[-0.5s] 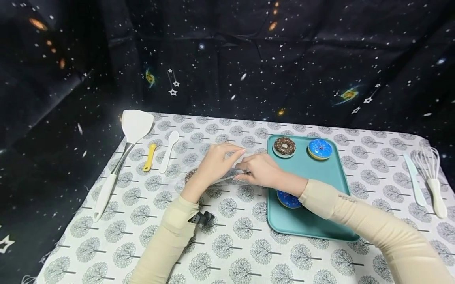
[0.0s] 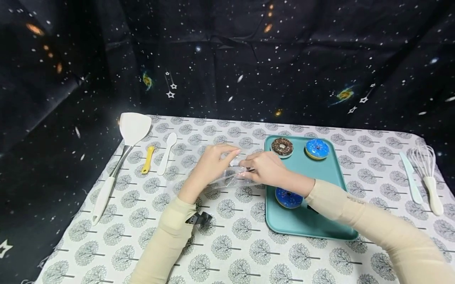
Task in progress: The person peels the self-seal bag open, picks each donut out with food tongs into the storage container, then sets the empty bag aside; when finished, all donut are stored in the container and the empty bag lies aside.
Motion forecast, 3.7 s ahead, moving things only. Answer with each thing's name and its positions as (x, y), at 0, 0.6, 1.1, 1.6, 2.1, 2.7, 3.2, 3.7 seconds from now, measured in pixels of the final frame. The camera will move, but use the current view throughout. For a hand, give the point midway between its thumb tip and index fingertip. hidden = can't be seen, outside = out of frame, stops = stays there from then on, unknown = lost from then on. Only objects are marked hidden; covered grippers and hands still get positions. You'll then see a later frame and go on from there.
metal food tongs: (235, 171) (265, 169) (305, 169) (354, 186) (366, 201) (377, 197) (376, 173) (366, 177)
chocolate sprinkled donut: (210, 175) (233, 171) (269, 165) (314, 175) (323, 192) stops
left hand: (238, 150) (237, 150) (235, 154) (238, 161) stops
right hand: (238, 170) (269, 169) (312, 172) (361, 193) (374, 206) (378, 200) (378, 182) (364, 190)

